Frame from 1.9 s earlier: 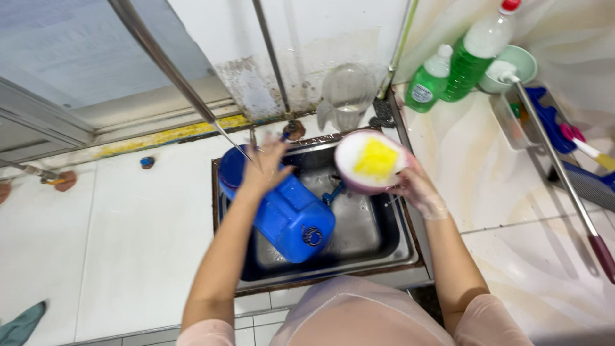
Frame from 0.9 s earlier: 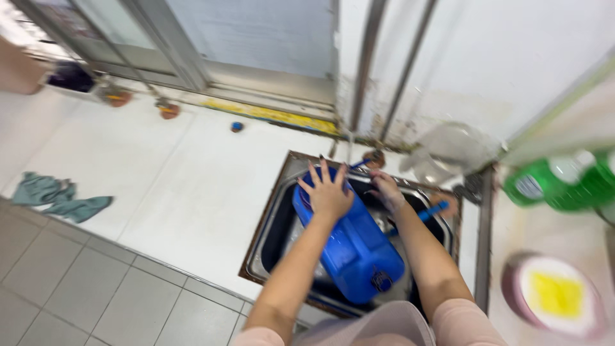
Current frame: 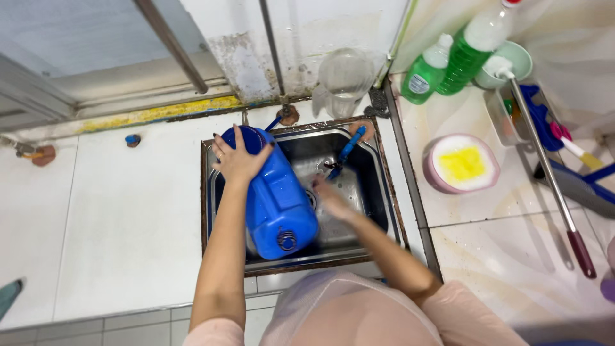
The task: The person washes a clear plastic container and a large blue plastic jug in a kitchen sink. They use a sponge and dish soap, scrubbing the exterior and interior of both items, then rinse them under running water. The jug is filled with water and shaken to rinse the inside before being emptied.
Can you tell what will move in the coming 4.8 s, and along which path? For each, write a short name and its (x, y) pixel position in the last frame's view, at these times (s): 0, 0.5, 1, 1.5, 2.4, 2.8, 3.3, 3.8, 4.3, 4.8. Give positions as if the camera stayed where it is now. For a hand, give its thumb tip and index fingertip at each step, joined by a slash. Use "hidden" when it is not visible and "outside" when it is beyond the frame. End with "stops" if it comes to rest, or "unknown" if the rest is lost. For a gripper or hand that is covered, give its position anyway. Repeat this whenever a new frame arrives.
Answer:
yellow sponge: (461, 164) (446, 149) (431, 133) (250, 121) (270, 213) (453, 157) (217, 172) (220, 165) (234, 177) (350, 196)
large blue plastic jug: (274, 197) (281, 196) (275, 194) (270, 197) (257, 192) (241, 197) (249, 198) (232, 209) (267, 225) (276, 229)
large dark blue screw lid: (242, 144) (251, 144) (262, 143) (254, 145) (246, 141) (191, 150) (185, 165) (186, 174) (204, 221) (211, 235)
small dark cap seal: (286, 240) (299, 237) (280, 244) (282, 240) (268, 238) (184, 246) hidden hidden hidden hidden
left hand: (273, 150)/(237, 126) (287, 174)/(239, 139) (288, 187)/(289, 187) (288, 186)/(286, 184) (263, 164)/(278, 168) (203, 186)/(201, 190) (197, 202)/(184, 203) (188, 215)/(183, 213) (196, 227)/(179, 214) (193, 231)/(191, 222)
right hand: (312, 184)/(307, 171) (437, 171)/(452, 153) (419, 120)/(418, 121) (244, 128)/(249, 112) (279, 213)/(272, 207) (441, 152)/(460, 144) (214, 190)/(208, 174) (228, 175)/(222, 155) (246, 174)/(236, 166) (348, 191)/(353, 185)

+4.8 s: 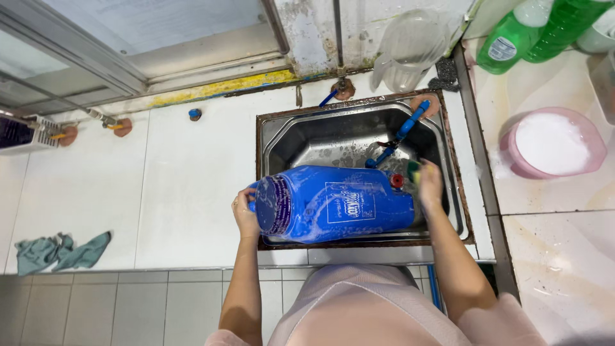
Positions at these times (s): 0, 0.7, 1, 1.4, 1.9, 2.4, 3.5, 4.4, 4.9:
yellow sponge: (415, 173) (474, 127) (542, 137) (320, 193) (310, 171) (298, 179) (354, 174) (370, 165) (373, 148)
large blue plastic jug: (334, 203) (326, 184) (320, 168) (293, 176) (301, 176) (299, 173) (301, 181) (306, 195) (321, 186)
large dark blue screw lid: (272, 205) (311, 178) (324, 201) (269, 224) (255, 216) (263, 214) (254, 216) (220, 199) (272, 173)
small dark cap seal: hidden (244, 150) (289, 107) (242, 131) (247, 128) (255, 123) (246, 132) (293, 175) (370, 162)
left hand: (255, 200)/(254, 192) (280, 163)/(288, 148) (309, 153)/(323, 145) (248, 172)/(245, 160) (253, 165)/(245, 161) (257, 154)/(267, 158) (258, 159)/(248, 162) (263, 189)/(264, 174) (330, 169)/(333, 160)
right hand: (412, 168)/(417, 162) (474, 125)/(489, 116) (537, 135)/(553, 129) (324, 197)/(321, 176) (306, 179)/(306, 157) (299, 193)/(292, 177) (336, 167)/(346, 150) (356, 163)/(359, 155) (376, 126)/(375, 132)

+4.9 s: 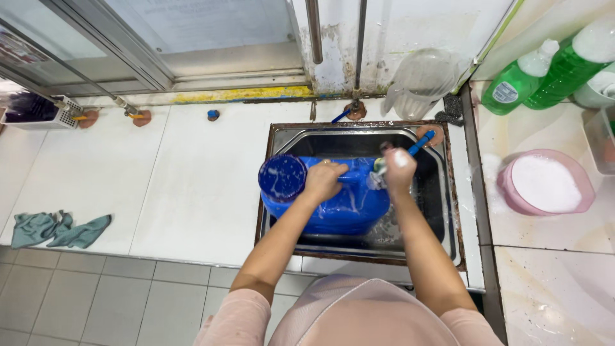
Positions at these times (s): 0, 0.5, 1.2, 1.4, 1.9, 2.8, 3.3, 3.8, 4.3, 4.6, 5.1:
yellow sponge: (381, 167) (435, 161) (541, 184) stops
large blue plastic jug: (327, 196) (327, 190) (320, 187) (322, 189) (320, 191) (325, 194) (330, 183) (334, 176) (340, 181) (327, 188) (340, 179)
large dark blue screw lid: (283, 178) (283, 162) (284, 159) (284, 160) (282, 171) (280, 161) (304, 139) (300, 129) (310, 132) (294, 140) (307, 129)
small dark cap seal: (376, 180) (374, 193) (392, 193) (432, 199) hidden hidden hidden hidden hidden hidden hidden
left hand: (337, 182)/(342, 173) (334, 191)/(349, 166) (386, 207)/(388, 185) (377, 200)/(386, 182) (375, 208)/(393, 185) (338, 190)/(349, 168) (322, 153)/(296, 134) (333, 125)/(312, 105) (338, 120)/(333, 118) (298, 121)/(283, 113) (337, 126)/(335, 119)
right hand: (386, 147)/(384, 153) (448, 153)/(442, 152) (394, 198)/(396, 181) (433, 204)/(439, 191) (418, 325)/(406, 318) (377, 194)/(379, 170) (342, 207)/(346, 181) (335, 122)/(318, 107) (339, 126)/(334, 117) (321, 140)/(316, 140) (317, 109)/(321, 122)

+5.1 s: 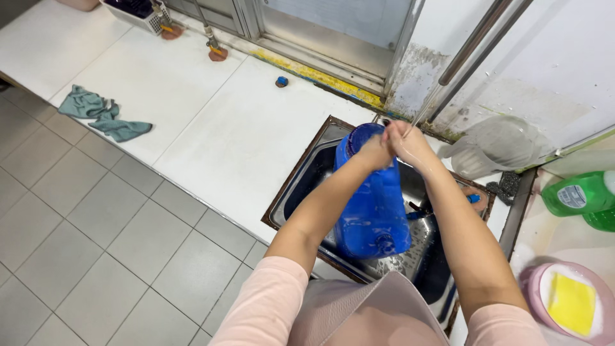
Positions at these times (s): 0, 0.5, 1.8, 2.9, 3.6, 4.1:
large blue plastic jug: (371, 200) (371, 203) (378, 210) (374, 214) stops
large dark blue screw lid: (367, 140) (375, 146) (376, 154) (393, 148) (394, 165) (402, 158)
left hand: (394, 151)/(396, 143) (341, 143)/(342, 134) (344, 150)/(346, 141) (378, 135)/(380, 122) (403, 126)/(397, 129) (416, 138)/(420, 129)
right hand: (386, 127)/(383, 140) (344, 139)/(358, 118) (353, 170)/(357, 133) (381, 145)/(402, 134) (396, 193)/(395, 187) (391, 157)/(395, 145)

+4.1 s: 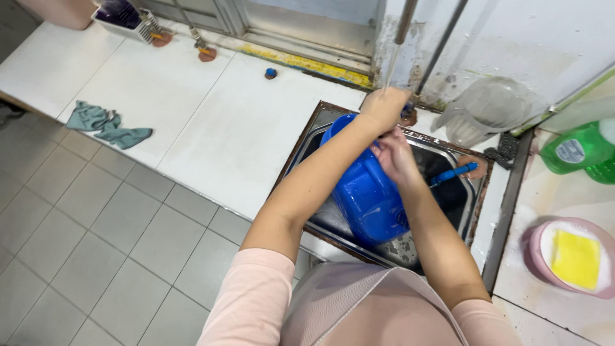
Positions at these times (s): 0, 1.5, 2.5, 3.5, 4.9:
large blue plastic jug: (370, 190) (371, 188) (481, 192) (354, 161) (348, 154)
large dark blue screw lid: (389, 130) (218, 178) stops
left hand: (403, 109)/(406, 99) (384, 115)/(377, 98) (390, 153)/(380, 154) (376, 141)/(384, 136) (366, 106)/(368, 103)
right hand: (380, 131)/(383, 119) (364, 149)/(381, 155) (560, 129)/(571, 166) (369, 125)/(374, 131) (369, 107)/(357, 106)

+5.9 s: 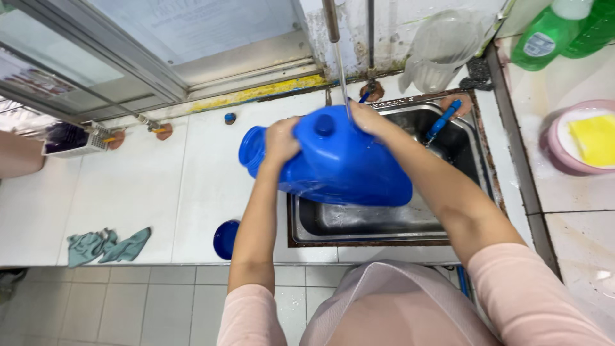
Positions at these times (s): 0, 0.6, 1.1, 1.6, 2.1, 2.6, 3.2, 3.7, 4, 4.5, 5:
large blue plastic jug: (332, 161) (331, 174) (328, 173) (270, 175) (267, 180) (290, 175) (349, 155) (361, 160) (378, 170) stops
left hand: (306, 132)/(305, 121) (271, 190)/(284, 179) (291, 173)/(282, 164) (191, 183)/(184, 177) (206, 174)/(200, 171) (225, 186)/(209, 181) (356, 143)/(348, 120) (360, 129)/(362, 125) (408, 154)/(392, 146) (426, 176)/(405, 157) (417, 183)/(400, 162)
right hand: (344, 100)/(341, 116) (339, 139)/(332, 139) (311, 107)/(304, 91) (334, 137)/(322, 127) (325, 138)/(336, 134) (335, 106)/(325, 111) (327, 112)/(328, 129) (327, 110)/(332, 118) (357, 100)/(338, 80) (372, 116)/(362, 102) (353, 111)/(346, 104)

